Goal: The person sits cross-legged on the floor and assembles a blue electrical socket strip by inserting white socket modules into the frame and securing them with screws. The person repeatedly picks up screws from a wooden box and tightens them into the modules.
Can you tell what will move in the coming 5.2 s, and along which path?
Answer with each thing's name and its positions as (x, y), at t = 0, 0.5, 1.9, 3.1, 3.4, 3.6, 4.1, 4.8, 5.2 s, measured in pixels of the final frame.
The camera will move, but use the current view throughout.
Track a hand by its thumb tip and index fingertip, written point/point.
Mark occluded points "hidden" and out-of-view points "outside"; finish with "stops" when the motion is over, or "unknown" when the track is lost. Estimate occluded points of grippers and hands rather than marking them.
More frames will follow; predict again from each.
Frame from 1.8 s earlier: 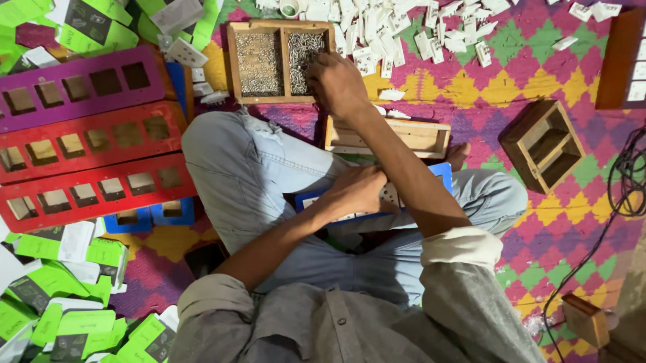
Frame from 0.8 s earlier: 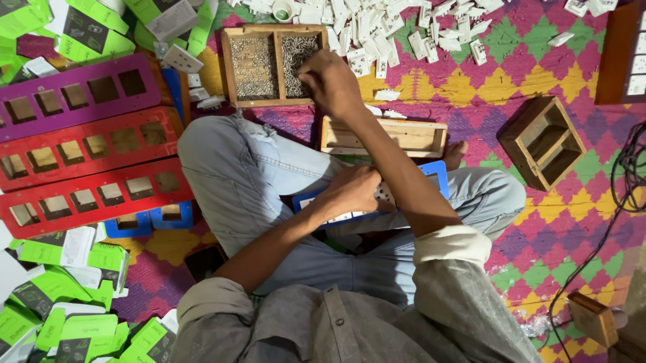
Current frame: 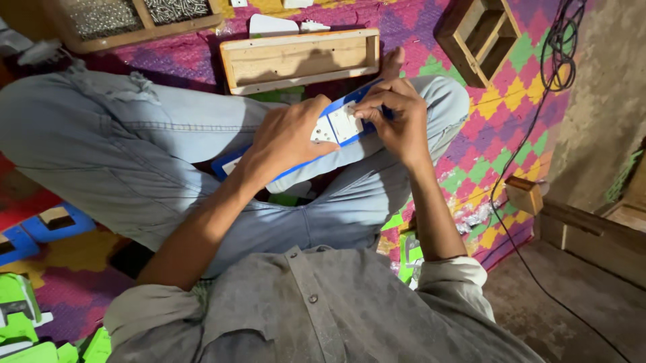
blue socket strip frame: (321, 133) (320, 131) (324, 132) (322, 131) (278, 142) (277, 142) (321, 98) (6, 69) (19, 59)
left hand: (336, 147)/(323, 113) (339, 148)/(323, 113) (337, 148)/(324, 113) (333, 150)/(323, 104) (331, 161)/(340, 103) (336, 153)/(343, 101) (341, 118)/(324, 63) outside outside
right hand: (358, 112)/(361, 103) (363, 114)/(360, 103) (370, 113)/(356, 105) (352, 107)/(361, 88) (345, 101)/(362, 81) (350, 100)/(365, 78) (423, 63)/(423, 57) (119, 7)/outside (122, 8)/outside

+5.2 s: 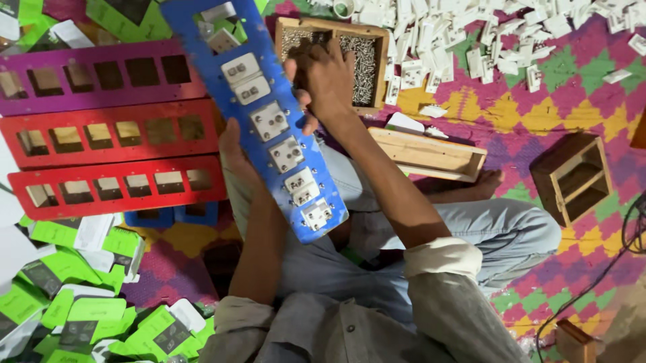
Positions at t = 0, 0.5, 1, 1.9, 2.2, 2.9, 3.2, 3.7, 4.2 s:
blue socket strip frame: (262, 113) (272, 112) (357, 152) (382, 185) stops
left hand: (228, 125)/(263, 70) (239, 116)/(269, 58) (344, 129)/(381, 109) (378, 154)/(407, 161) (377, 156)/(407, 159) (378, 155)/(405, 156) (380, 155)/(410, 158) (379, 159)/(411, 161) (376, 154)/(411, 156)
right hand: (304, 79)/(296, 67) (303, 76)/(305, 67) (408, 123)/(415, 120) (418, 161)/(422, 154) (416, 161)/(420, 155) (418, 162)/(423, 155) (420, 163)/(427, 155) (417, 166)/(428, 156) (415, 172)/(420, 156)

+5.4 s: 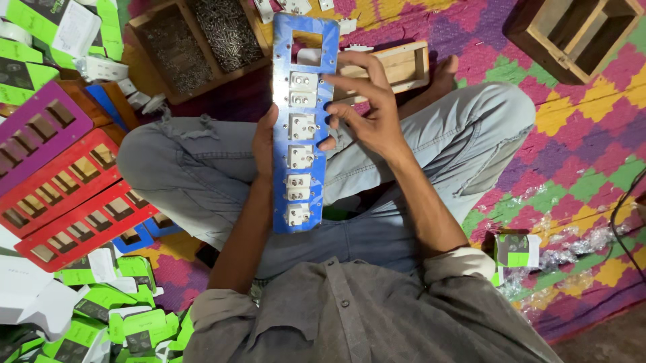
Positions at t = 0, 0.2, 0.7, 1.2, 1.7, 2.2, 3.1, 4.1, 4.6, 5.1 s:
blue socket strip frame: (302, 127) (301, 128) (304, 127) (304, 125) (303, 123) (319, 123) (328, 135) (314, 137) (317, 133) (304, 125)
small metal screw: hidden hidden hidden hidden hidden hidden hidden hidden (239, 16) (350, 43)
left hand: (270, 104)/(314, 88) (269, 105)/(313, 86) (273, 103)/(315, 85) (277, 98)/(317, 83) (282, 96)/(306, 77) (306, 99)/(300, 84) (341, 136)/(326, 105) (324, 116)/(309, 94) (325, 110)/(308, 92) (299, 89)/(285, 73)
right hand: (328, 110)/(332, 87) (327, 105)/(334, 96) (329, 105)/(334, 90) (331, 99)/(335, 85) (332, 93)/(339, 87) (330, 98)/(341, 80) (245, 34)/(238, 23) (244, 43)/(250, 37) (247, 18)/(255, 18) (354, 42)/(354, 46)

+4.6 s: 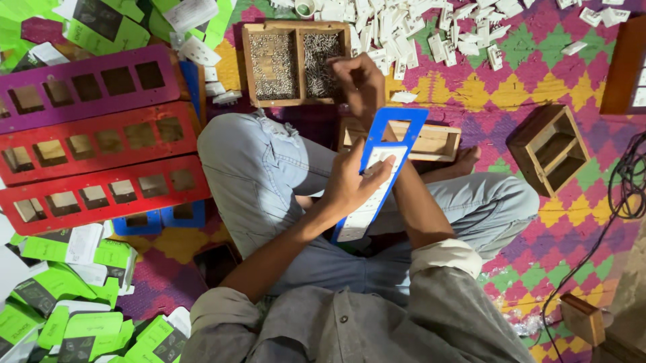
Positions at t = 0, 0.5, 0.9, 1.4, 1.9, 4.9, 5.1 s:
blue socket strip frame: (378, 176) (364, 167) (366, 167) (367, 167) (367, 168) (351, 163) (356, 178)
small metal screw: (329, 61) (418, 116) (389, 140) (385, 142) (384, 145) hidden hidden
left hand: (393, 161)/(382, 142) (372, 136)/(363, 120) (377, 142)/(366, 122) (379, 146)/(368, 121) (379, 150)/(369, 126) (347, 134)/(368, 128) (358, 142)/(389, 145)
right hand: (336, 66)/(340, 67) (422, 117)/(420, 119) (396, 142)/(394, 137) (390, 142)/(393, 141) (385, 144)/(391, 125) (455, 76)/(452, 73) (414, 98)/(415, 96)

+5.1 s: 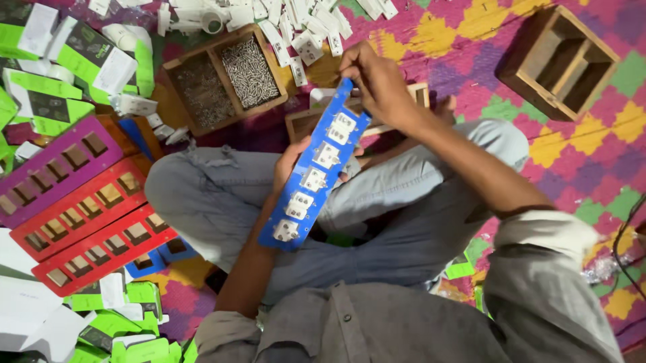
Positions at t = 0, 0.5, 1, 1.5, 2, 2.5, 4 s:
blue socket strip frame: (318, 169) (256, 118) (334, 58) (292, 64) (280, 71) (294, 75) (282, 79)
left hand: (305, 134)/(344, 125) (270, 139)/(304, 116) (292, 150)/(314, 116) (274, 145)/(296, 109) (268, 130)/(311, 118) (270, 134)/(310, 115) (257, 134)/(310, 109)
right hand: (351, 68)/(351, 65) (375, 97)/(370, 102) (338, 128)/(326, 136) (349, 118)/(347, 115) (336, 129)/(336, 117) (331, 133)/(331, 124) (320, 167)/(324, 143)

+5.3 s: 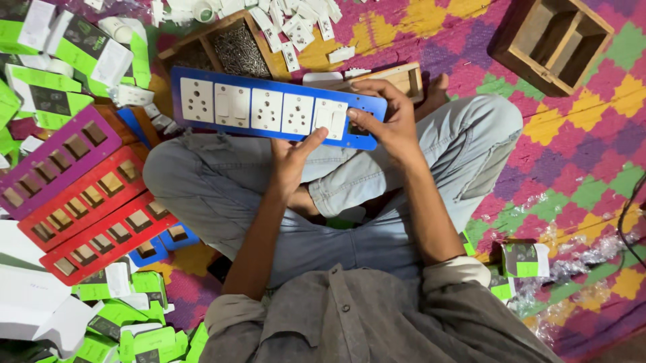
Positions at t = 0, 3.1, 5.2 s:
blue socket strip frame: (275, 109) (260, 135) (261, 141)
left hand: (322, 134)/(309, 112) (318, 141)/(312, 135) (321, 139)/(316, 130)
right hand: (351, 115)/(357, 86) outside (356, 16)/(349, 7)

